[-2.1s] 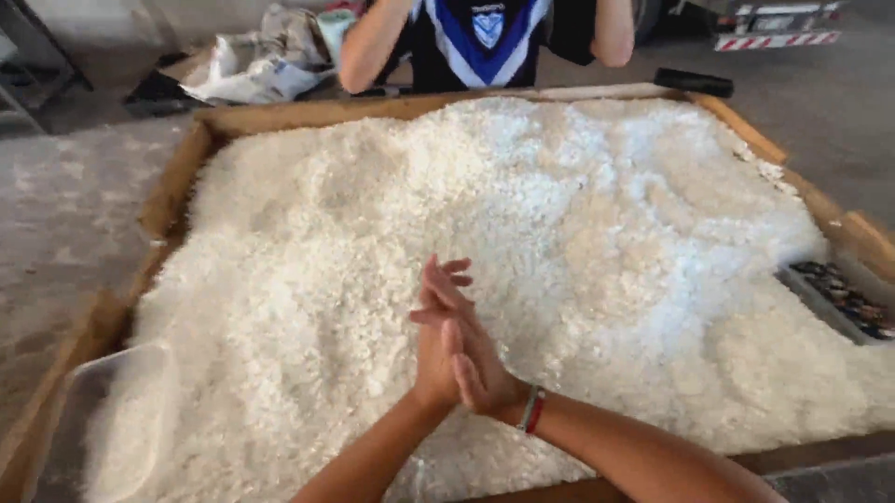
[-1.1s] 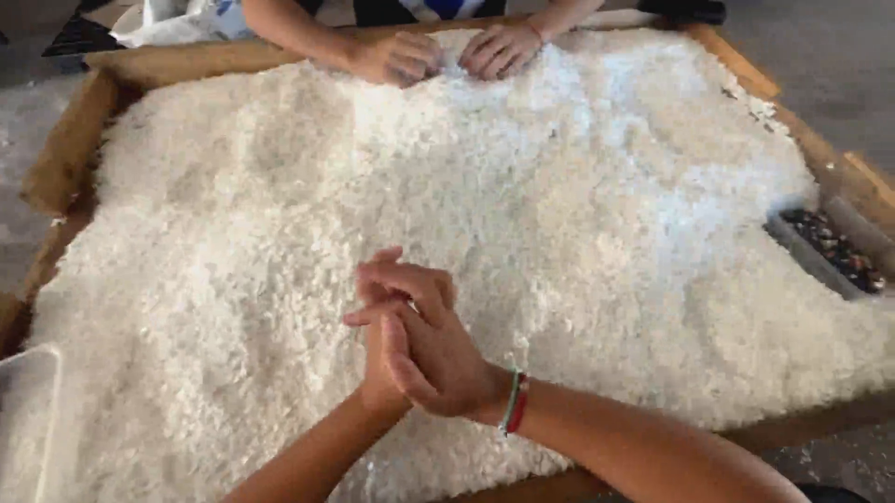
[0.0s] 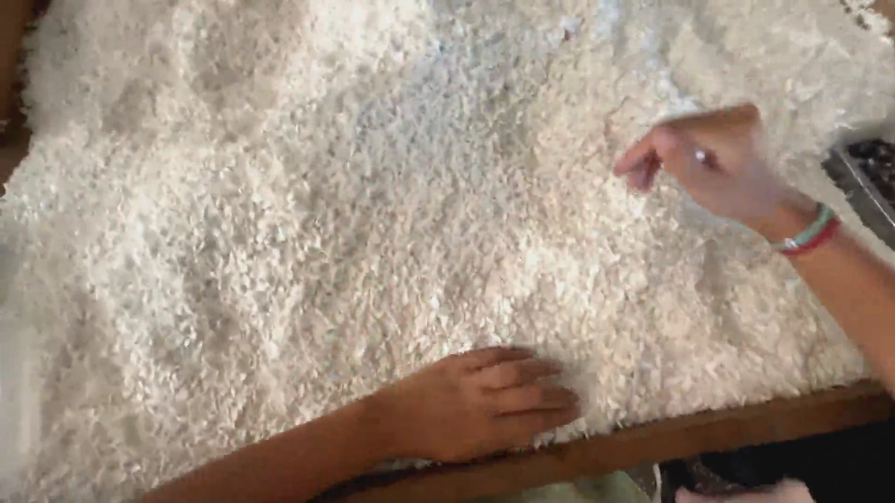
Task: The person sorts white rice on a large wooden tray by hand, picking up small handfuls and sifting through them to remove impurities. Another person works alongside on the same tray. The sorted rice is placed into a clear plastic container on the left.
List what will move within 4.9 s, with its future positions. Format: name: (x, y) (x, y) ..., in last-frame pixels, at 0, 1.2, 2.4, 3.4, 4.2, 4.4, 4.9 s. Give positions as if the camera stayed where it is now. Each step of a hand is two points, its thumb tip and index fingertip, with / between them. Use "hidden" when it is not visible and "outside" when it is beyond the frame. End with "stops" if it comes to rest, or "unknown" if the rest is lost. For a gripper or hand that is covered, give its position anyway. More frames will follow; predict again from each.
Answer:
small handful of white flakes: hidden hidden hidden (556, 291) (543, 305) (544, 306) (564, 243)
left hand: (537, 426)/(580, 414) (612, 372)/(632, 330) (460, 315)/(461, 308) (509, 314)/(521, 312) (540, 326)/(540, 325) (539, 334)/(535, 326) (481, 293)/(478, 281)
right hand: (660, 130)/(631, 159) (810, 98)/(731, 156) (498, 250)/(513, 288) (558, 272)/(583, 284) (556, 273)/(557, 308) (551, 273)/(531, 300) (563, 229)/(533, 238)

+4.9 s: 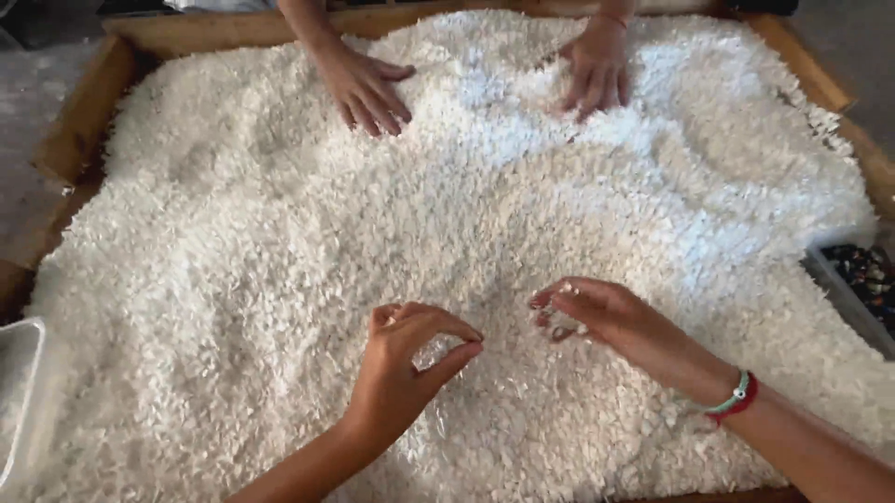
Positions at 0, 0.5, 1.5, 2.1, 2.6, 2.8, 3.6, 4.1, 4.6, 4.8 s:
left hand: (477, 354)/(475, 342) (514, 298)/(511, 290) outside (476, 213)/(459, 149) (372, 329)/(390, 311) (396, 350)/(410, 340) (406, 377)/(424, 369) (394, 352)/(406, 354) (382, 365)/(393, 364) (390, 376)/(402, 376)
right hand: (555, 302)/(530, 309) (555, 368)/(525, 362) (570, 424)/(517, 381) (608, 329)/(586, 307) (607, 250)/(594, 225) (562, 306)/(560, 259) (618, 240)/(600, 212) (617, 250)/(606, 238) (612, 248)/(612, 241) (589, 242)/(588, 237)

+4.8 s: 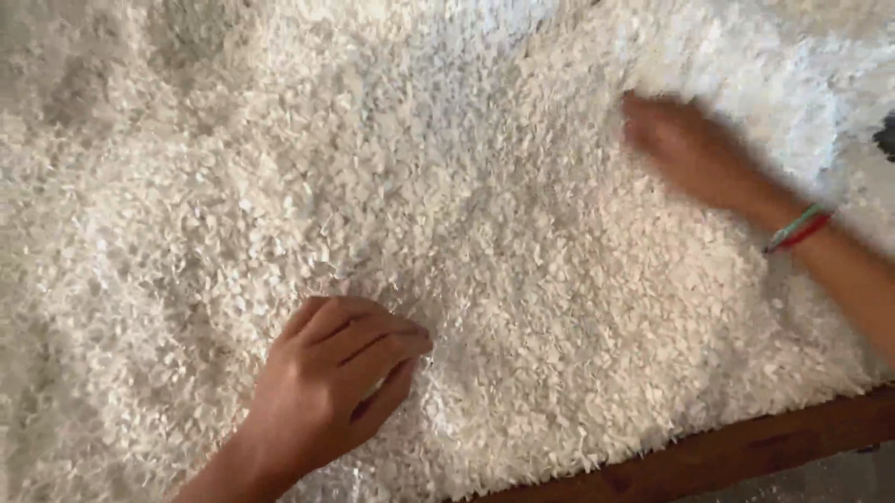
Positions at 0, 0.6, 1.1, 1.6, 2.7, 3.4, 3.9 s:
left hand: (413, 352)/(429, 351) (408, 352)/(422, 347) (391, 346)/(407, 344) (389, 334)/(404, 335) (381, 333)/(395, 328) (395, 347)/(399, 349) (372, 330)/(382, 328)
right hand: (624, 142)/(620, 134) (603, 174)/(573, 136) (648, 80)/(608, 72) (621, 116)/(619, 120) (509, 282)/(495, 276) (609, 128)/(587, 96) (599, 162)/(582, 135)

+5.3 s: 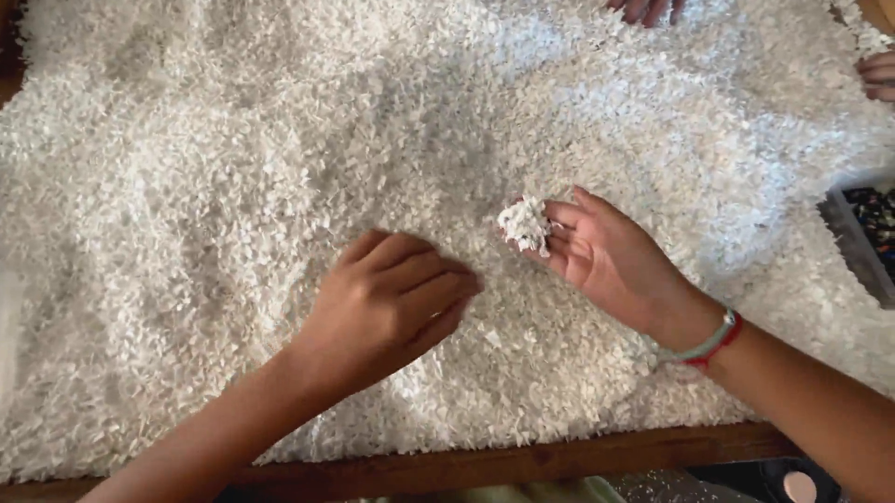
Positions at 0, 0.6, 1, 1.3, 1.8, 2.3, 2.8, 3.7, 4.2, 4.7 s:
small handful of white flakes: (524, 225) (591, 237) (604, 218) (598, 203) (591, 211) hidden hidden hidden hidden hidden
left hand: (472, 291)/(482, 286) (566, 266)/(567, 269) (567, 236)/(583, 245) (570, 244)/(579, 246) (577, 211)/(589, 210) (718, 119)/(736, 115) outside (272, 117)/(292, 58) (271, 216)/(304, 224) (296, 247)/(314, 250)
right hand: (574, 189)/(558, 204) (698, 209)/(566, 213) (712, 186)/(585, 206) (711, 181)/(587, 195) (685, 149)/(578, 181) (560, 279)/(550, 267) (552, 305)/(545, 242) (743, 168)/(679, 147) (530, 186)/(530, 184) (539, 234)/(520, 217)

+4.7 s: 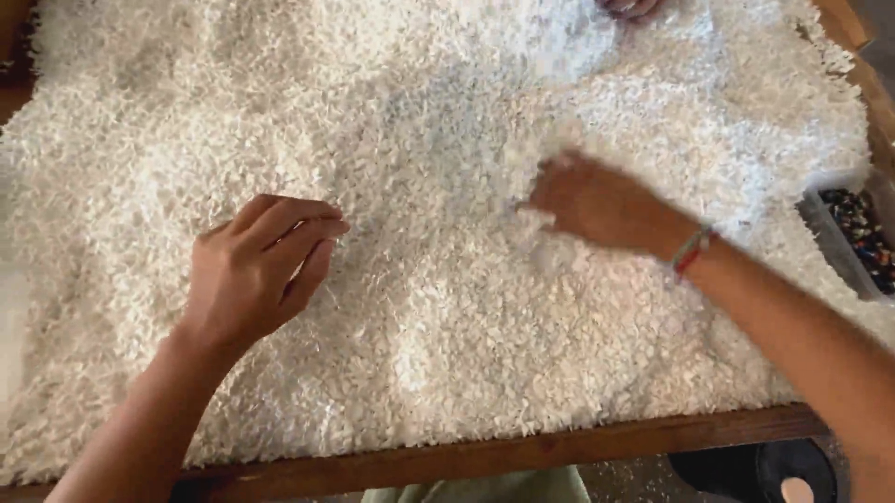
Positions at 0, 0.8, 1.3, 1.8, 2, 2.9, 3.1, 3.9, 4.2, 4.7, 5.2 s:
left hand: (323, 229)/(339, 233) (337, 235)/(347, 237) (297, 219)/(310, 224) (323, 227)/(334, 234) (334, 236)/(343, 236) (579, 170)/(583, 137) (579, 193)/(576, 177) (562, 189)/(558, 175) (571, 141)/(551, 136) (581, 145)/(563, 145) (573, 166)/(558, 158)
right hand: (544, 225)/(525, 210) (536, 251)/(548, 247) (529, 169)/(551, 187) (505, 293)/(518, 267) (523, 321)/(520, 289) (598, 317)/(575, 278) (604, 300)/(579, 267) (579, 306)/(565, 285) (579, 302)/(568, 286) stops

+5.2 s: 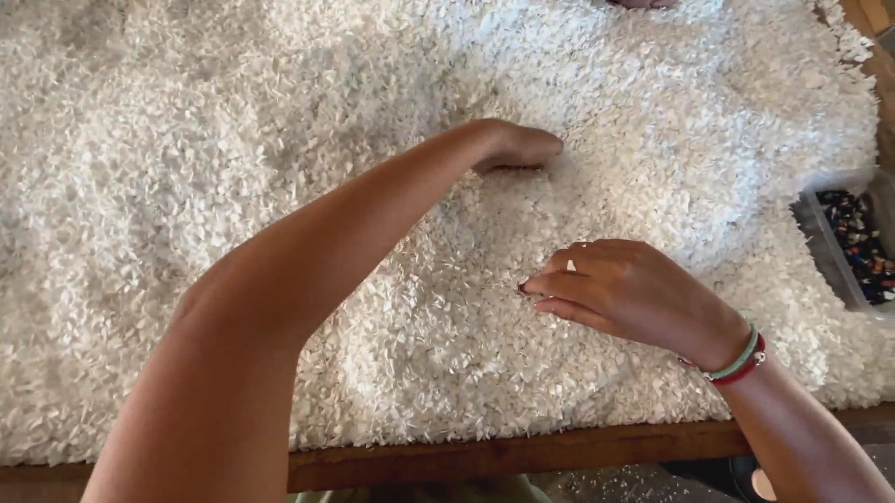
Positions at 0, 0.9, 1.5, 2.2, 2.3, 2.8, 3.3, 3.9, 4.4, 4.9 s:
handful of white flakes: hidden (485, 261) (488, 283) (491, 292) (494, 294) hidden hidden hidden hidden hidden
left hand: (556, 158)/(543, 146) (432, 218)/(481, 229) (438, 242)/(457, 261) (443, 247)/(464, 256) (445, 250)/(464, 261) (465, 265)/(494, 255) (352, 272)/(364, 260) (369, 293)/(381, 282) (382, 302)/(389, 302) (382, 309)/(390, 300)
right hand: (545, 305)/(534, 290) (549, 342)/(522, 240) (551, 337)/(517, 227) (552, 352)/(510, 245) (562, 333)/(527, 225) (629, 202)/(625, 178) (537, 147)/(516, 129) (494, 290)/(496, 269) (528, 144)/(522, 150) (519, 140)/(525, 155)

